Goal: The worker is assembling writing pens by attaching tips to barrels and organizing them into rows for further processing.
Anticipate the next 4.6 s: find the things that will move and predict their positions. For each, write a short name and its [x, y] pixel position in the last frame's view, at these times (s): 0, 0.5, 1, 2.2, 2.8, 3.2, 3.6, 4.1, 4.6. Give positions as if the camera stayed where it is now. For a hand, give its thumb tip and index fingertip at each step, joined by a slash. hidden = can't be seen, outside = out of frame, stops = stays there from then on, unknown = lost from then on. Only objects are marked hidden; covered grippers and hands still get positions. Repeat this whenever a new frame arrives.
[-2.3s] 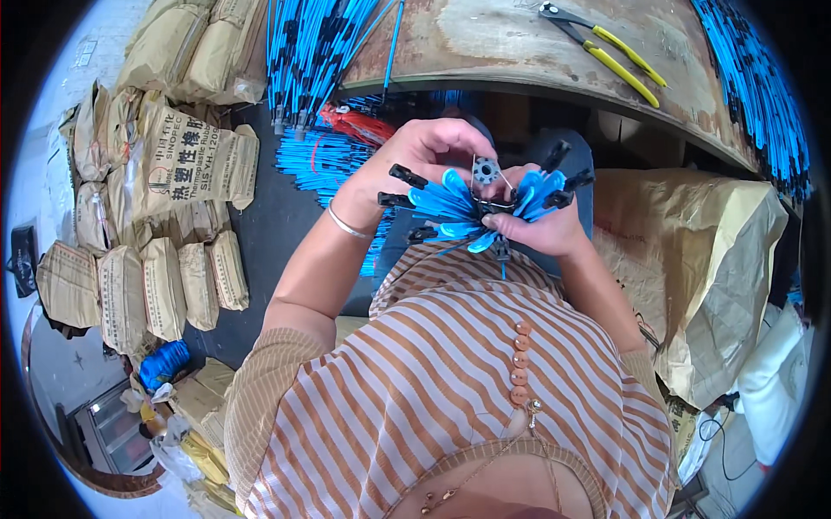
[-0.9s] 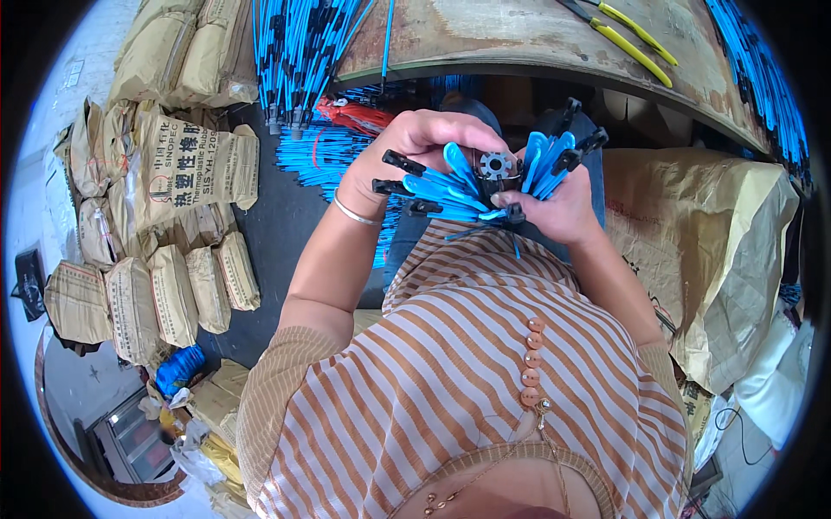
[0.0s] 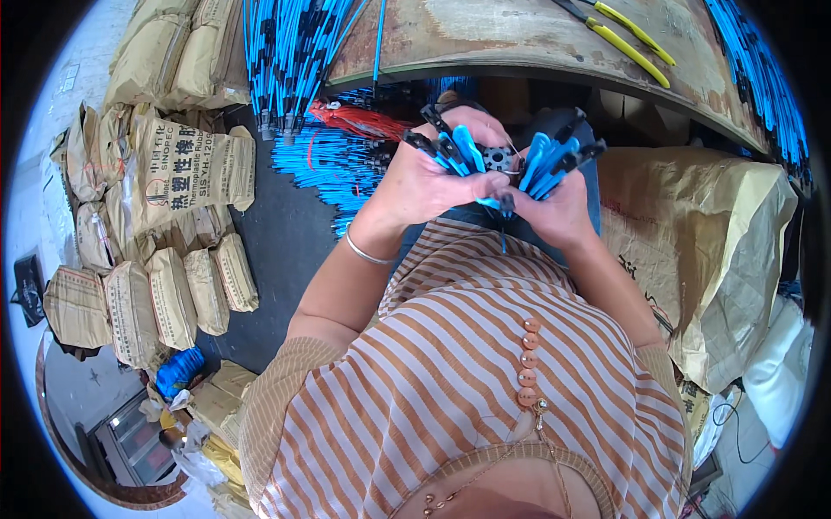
blue rib assembly with gray hub: [499, 171] [524, 205] [527, 202] [526, 191] [491, 179] [491, 178] [488, 188] [486, 162] [504, 167]
left hand: [496, 193]/[500, 146] [511, 212]/[525, 174] [517, 214]/[531, 173] [496, 178]/[506, 116] [493, 203]/[489, 163] [506, 206]/[492, 165] [504, 206]/[498, 169] [500, 182]/[497, 150] [510, 188]/[513, 152]
right hand: [499, 197]/[514, 183] [546, 232]/[542, 218] [534, 214]/[537, 196] [529, 215]/[506, 162] [505, 196]/[524, 133] [504, 205]/[503, 172] [507, 202]/[504, 185] [506, 181]/[503, 167] [529, 188]/[518, 173]

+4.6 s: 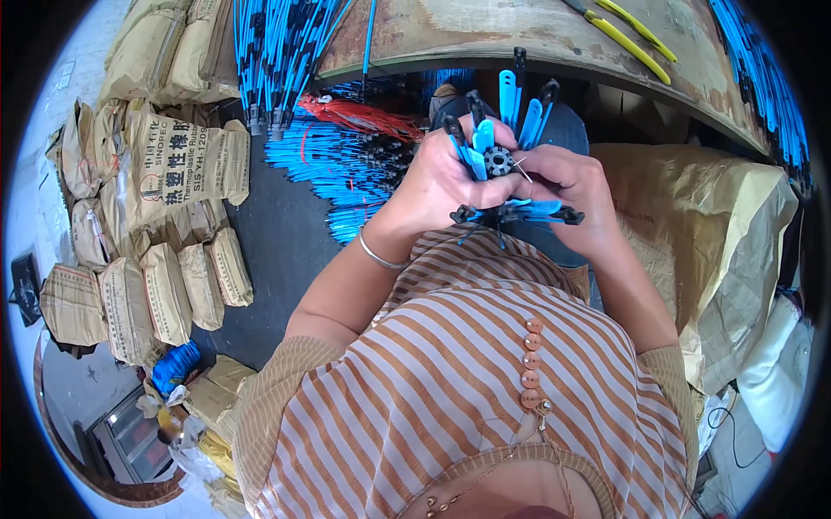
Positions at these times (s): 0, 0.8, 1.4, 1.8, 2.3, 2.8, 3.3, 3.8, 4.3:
blue rib assembly with gray hub: [499, 162] [501, 175] [494, 164] [484, 183] [501, 172] [495, 179] [479, 177] [476, 172] [476, 171]
yellow-handled pliers: [618, 26] [618, 26] [603, 16] [649, 186] [611, 184] [581, 220] [568, 214] [564, 202] [555, 204]
left hand: [504, 184]/[508, 148] [508, 191]/[512, 161] [505, 183]/[510, 166] [508, 208]/[507, 183] [524, 204]/[520, 174] [516, 210]/[519, 176] [499, 213]/[507, 179] [499, 212]/[507, 172] [493, 210]/[501, 171]
right hand: [524, 184]/[513, 169] [537, 173]/[531, 176] [615, 29]/outside [606, 227]/[599, 135] [603, 180]/[590, 182] [599, 244]/[581, 204] [586, 263]/[571, 205] [594, 244]/[567, 193] [580, 245]/[548, 188]

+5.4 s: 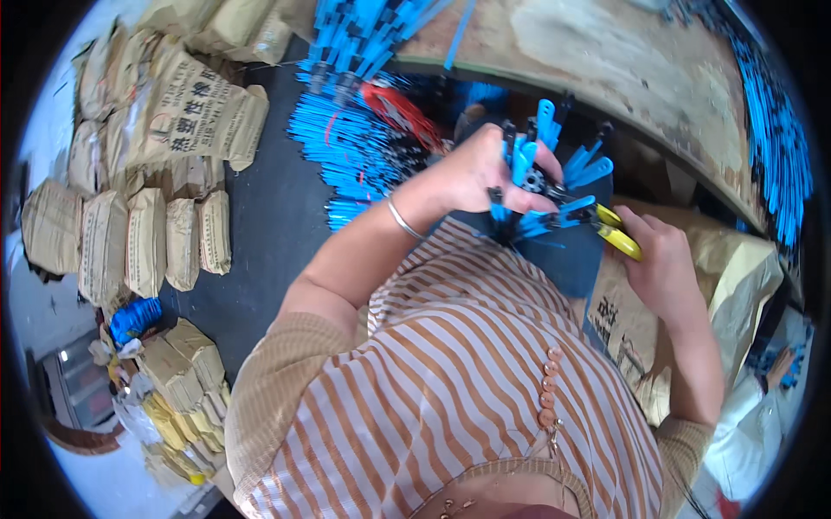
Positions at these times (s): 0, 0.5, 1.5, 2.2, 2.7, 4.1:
blue rib assembly with gray hub: [535, 179] [248, 50] hidden hidden hidden hidden
yellow-handled pliers: [604, 222] [703, 136] [672, 89] stops
bunch of blue ribs with black tips: hidden hidden hidden [749, 107] hidden [673, 87]
left hand: [543, 213]/[546, 185] outside outside [669, 68]/[669, 58] [658, 23]/[660, 22] [669, 43]/[684, 53]
right hand: [632, 249]/[624, 211] [715, 179]/[720, 144] [750, 99]/[753, 107] [720, 79]/[721, 84] unknown

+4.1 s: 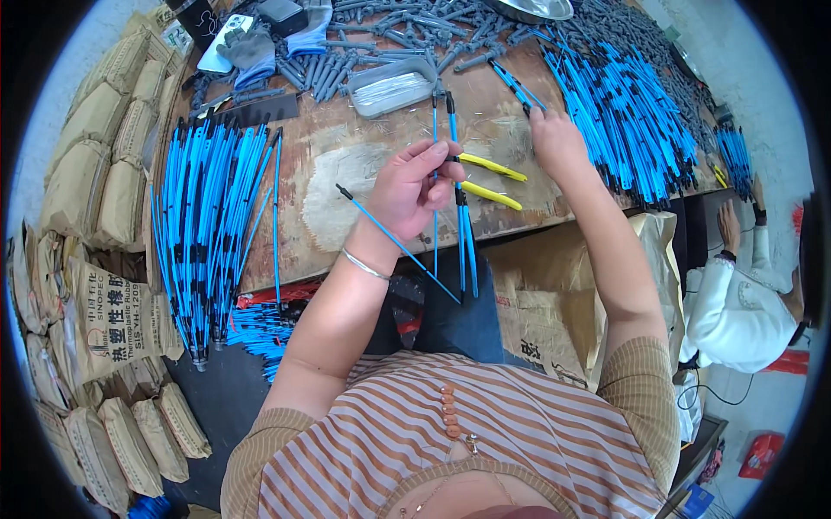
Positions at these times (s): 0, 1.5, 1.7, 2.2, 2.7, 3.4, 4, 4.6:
bunch of blue ribs with black tips: [457, 195] [484, 184] [482, 207] [437, 203] [438, 202] [428, 201] [428, 194] [427, 203]
left hand: [439, 149]/[457, 148] [457, 177]/[473, 164] [462, 205]/[474, 192] [418, 172]/[435, 158] [430, 184]/[443, 169] [415, 188]/[430, 178] [414, 154]/[427, 141] [415, 186]/[429, 169]
right hand: [535, 125]/[542, 120] [624, 122]/[626, 119] [630, 128]/[640, 130] [612, 131]/[617, 130] [570, 116]/[578, 116] [525, 94]/[529, 90] [506, 197]/[495, 188] [558, 112]/[569, 114]

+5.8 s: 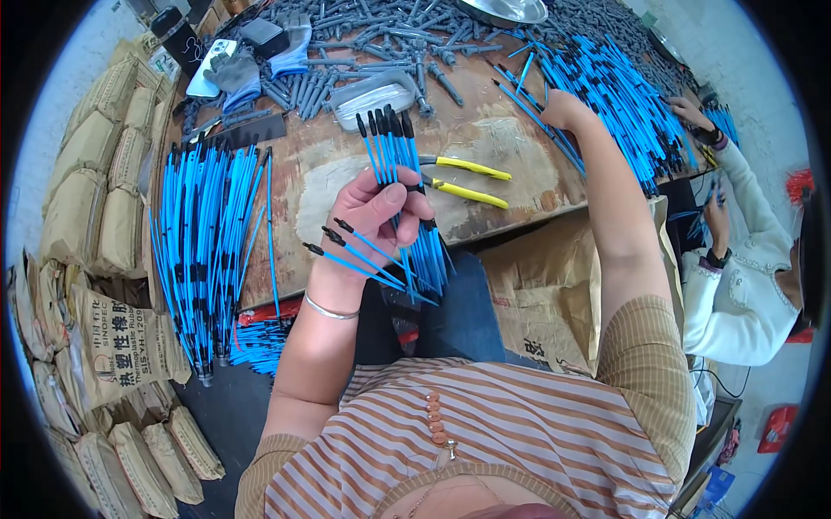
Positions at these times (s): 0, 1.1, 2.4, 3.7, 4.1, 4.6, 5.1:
bunch of blue ribs with black tips: [405, 205] [406, 197] [390, 216] [386, 215] [385, 227] [379, 228] [369, 221]
left hand: [394, 197]/[407, 174] [392, 186]/[395, 161] [381, 195]/[391, 176] [396, 208]/[398, 183] [385, 235]/[397, 212] [381, 222]/[393, 199] [357, 198]/[368, 183]
right hand: [548, 119]/[552, 111] [462, 226]/[456, 212] [527, 124]/[531, 122] [562, 89]/[563, 90] [557, 123]/[561, 124] [532, 119]/[542, 118] [535, 67]/[522, 55]

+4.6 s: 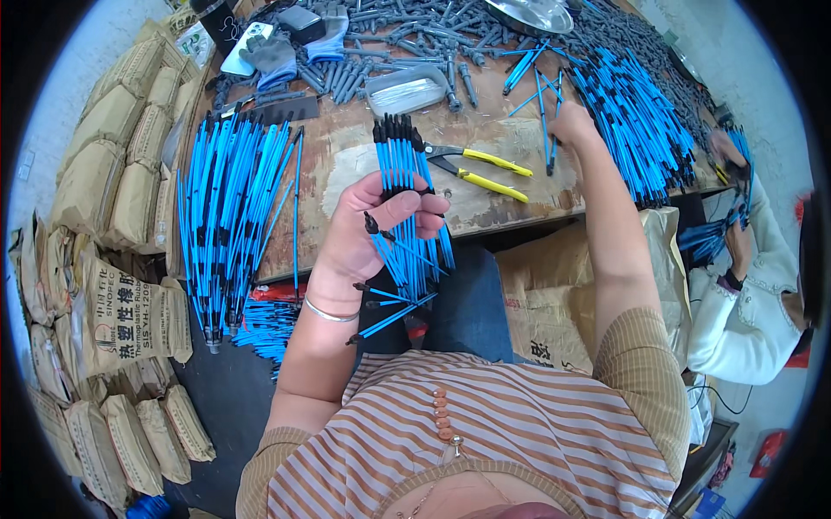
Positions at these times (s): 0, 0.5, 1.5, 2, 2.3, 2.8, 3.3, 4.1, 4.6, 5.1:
bunch of blue ribs with black tips: [408, 205] [396, 200] [403, 307] [395, 305] [377, 256] [370, 252] [375, 246] [373, 254] stops
thin metal wire: hidden hidden hidden [418, 88] [394, 83] [381, 192] [390, 239] [393, 205] [383, 202] [371, 196]
left hand: [411, 199]/[422, 179] [387, 177]/[398, 164] [416, 308]/[423, 280] [412, 302]/[420, 283] [385, 251]/[389, 236] [378, 241]/[380, 226] [386, 252]/[385, 234] stops
right hand: [552, 123]/[562, 123] [558, 71]/[547, 60] [482, 331]/[476, 326] [431, 89]/[429, 82] [404, 81]/[408, 80] [396, 191]/[391, 192] [416, 249]/[409, 242] [420, 212]/[407, 202] [416, 201]/[399, 195] [411, 194]/[390, 186]

